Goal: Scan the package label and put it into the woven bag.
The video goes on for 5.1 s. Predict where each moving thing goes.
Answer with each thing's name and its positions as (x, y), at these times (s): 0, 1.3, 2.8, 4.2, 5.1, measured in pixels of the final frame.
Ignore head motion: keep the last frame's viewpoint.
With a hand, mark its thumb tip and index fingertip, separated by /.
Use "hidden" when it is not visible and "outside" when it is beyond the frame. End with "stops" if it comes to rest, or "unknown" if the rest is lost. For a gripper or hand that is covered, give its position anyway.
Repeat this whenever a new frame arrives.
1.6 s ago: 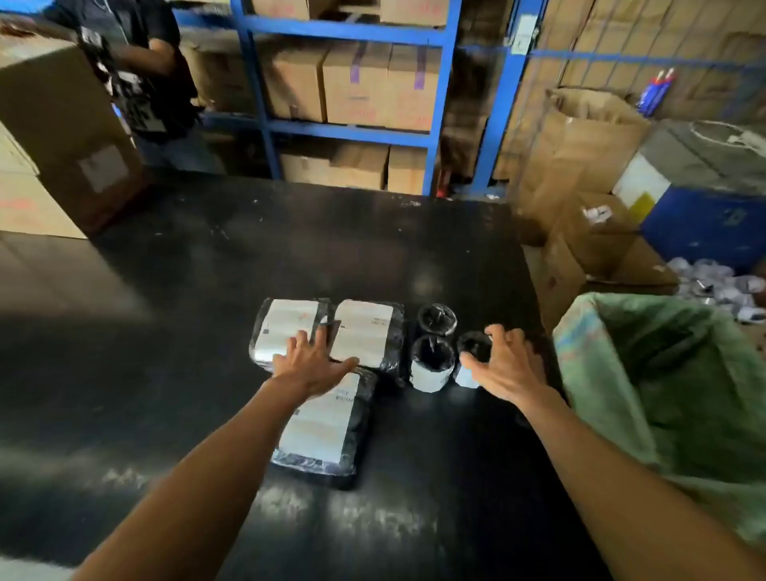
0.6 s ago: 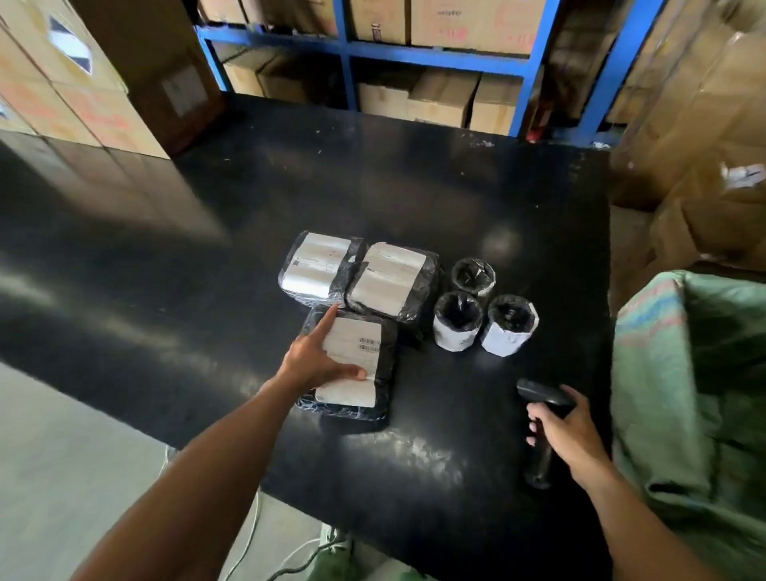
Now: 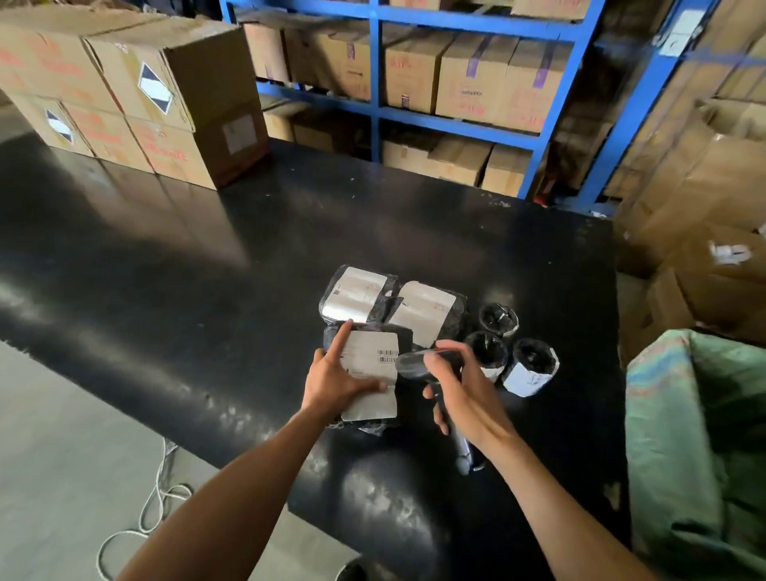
black handheld barcode scanner: (443, 389) (441, 369) (470, 463) stops
flat black package with white label: (366, 373) (365, 367) (351, 370) outside (649, 430)
left hand: (387, 385)/(351, 320) (390, 377)/(355, 313) (377, 379)/(341, 315) outside/(716, 348) (714, 380)/(674, 339)
right hand: (427, 353)/(430, 348) (424, 341)/(438, 332) (454, 422)/(480, 425) outside (645, 442)/(668, 419)

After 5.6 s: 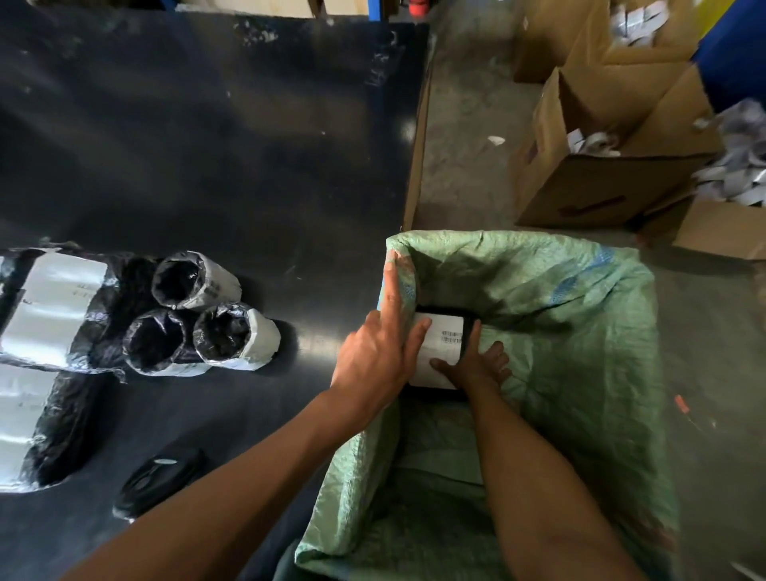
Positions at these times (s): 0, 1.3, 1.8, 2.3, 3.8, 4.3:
black handheld barcode scanner: (153, 489) (153, 489) (141, 522) (8, 517) (67, 567) outside
flat black package with white label: (30, 425) (30, 425) (26, 421) (26, 443) outside (86, 449)
left hand: (424, 320)/(384, 261) outside (22, 440)/outside outside outside outside
right hand: (428, 358)/(482, 319) (56, 473)/(128, 399) (83, 517)/(168, 459) outside/(33, 446) (105, 506)/(166, 464) (34, 491)/(154, 390)

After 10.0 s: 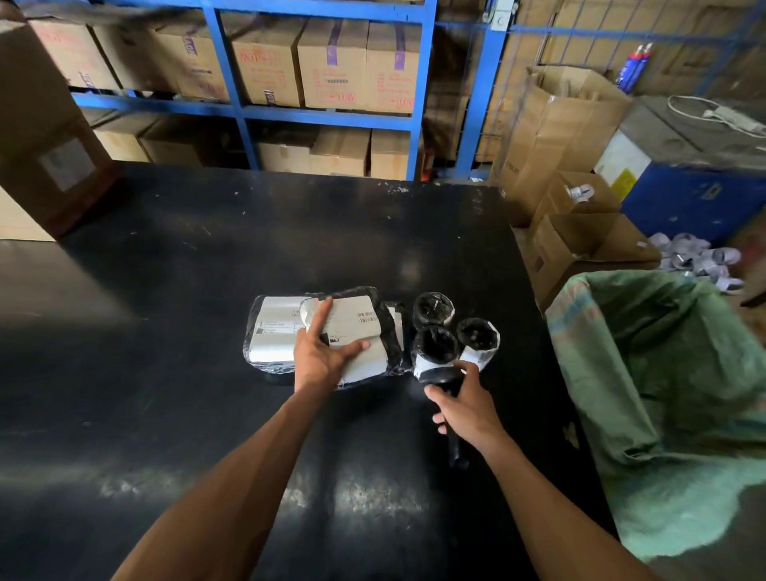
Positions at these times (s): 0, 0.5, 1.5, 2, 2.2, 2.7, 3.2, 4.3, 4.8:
black handheld barcode scanner: (450, 405) (432, 438) (426, 423) (426, 423) (426, 423) (426, 423) (426, 423) (440, 420) (444, 366)
flat black package with white label: (351, 337) (379, 323) (648, 358) (572, 363) (565, 370) (579, 368) hidden hidden hidden
flat black package with white label: (397, 335) (397, 335) (397, 335) (397, 335) (397, 335) (397, 335) (397, 335) (377, 344) (384, 356)
left hand: (369, 348)/(339, 305) (399, 329)/(364, 285) (640, 318)/(600, 291) (605, 317)/(585, 280) (602, 318)/(584, 280) (622, 322)/(593, 284) (454, 287)/(432, 264) (391, 360)/(342, 309) (404, 377)/(352, 316)
right hand: (427, 387)/(446, 367) (421, 420)/(444, 394) (660, 350)/(679, 329) (579, 358)/(588, 342) (575, 364)/(584, 354) (592, 362)/(615, 359) (559, 272)/(577, 258) (422, 405)/(423, 385) (437, 323)/(421, 343)

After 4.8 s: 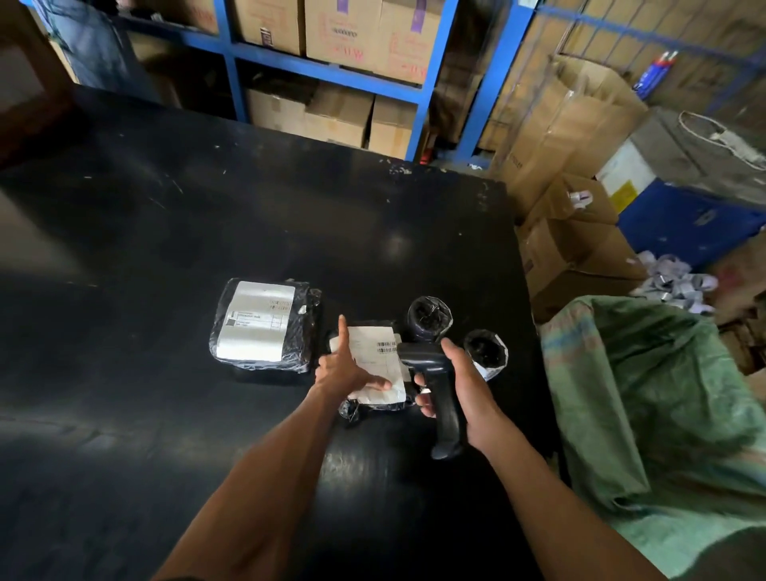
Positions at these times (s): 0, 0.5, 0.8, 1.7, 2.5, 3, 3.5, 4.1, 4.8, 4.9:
black handheld barcode scanner: (439, 389) (432, 375) (433, 375) (435, 482) (437, 460) stops
flat black package with white label: (371, 365) (358, 363) (360, 364) (405, 350) (671, 404) (575, 449) (579, 460) (580, 462) hidden hidden
left hand: (391, 391)/(340, 314) (373, 391)/(341, 315) (378, 393)/(343, 316) (422, 384)/(390, 309) (660, 356)/(619, 322) (625, 367)/(596, 329) (625, 370)/(597, 331) (633, 369)/(600, 330) (382, 272)/(352, 243) (335, 286)/(295, 260)
right hand: (440, 343)/(418, 361) (431, 342)/(432, 343) (431, 344)/(436, 341) (437, 459)/(469, 413) (690, 418)/(719, 374) (595, 453)/(606, 429) (578, 475)/(598, 417) (588, 439)/(596, 406) (494, 353)/(497, 333) (448, 388)/(453, 367)

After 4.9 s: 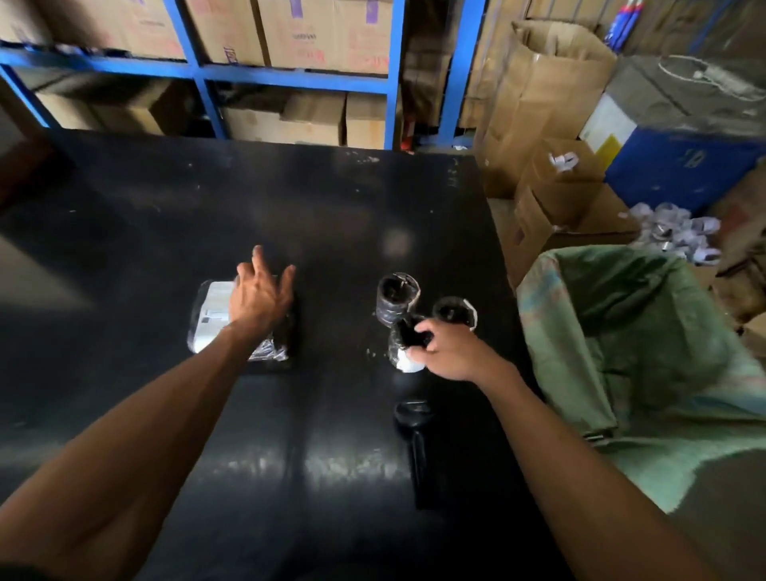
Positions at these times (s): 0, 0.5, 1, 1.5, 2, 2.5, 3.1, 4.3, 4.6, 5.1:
black handheld barcode scanner: (418, 443) (415, 430) (338, 353) (305, 328) (318, 338) (351, 418) (341, 421) stops
flat black package with white label: (233, 317) (247, 317) (257, 320) (259, 332) (264, 334) (255, 340) (313, 343) (576, 347) (543, 337) (544, 344)
left hand: (291, 271)/(253, 253) (262, 327)/(205, 287) (248, 311)/(217, 282) (257, 337)/(213, 294) (264, 341)/(220, 296) (251, 343)/(202, 309) (308, 350)/(271, 308) (595, 310)/(557, 282) (592, 311)/(558, 274) (596, 316)/(561, 277)
right hand: (406, 351)/(416, 333) (395, 441)/(426, 403) (311, 339)/(323, 334) (290, 289)/(304, 295) (293, 303)/(318, 301) (334, 404)/(362, 382) (349, 335)/(376, 309) (602, 338)/(622, 314) (565, 328)/(582, 305) (558, 332)/(585, 308)

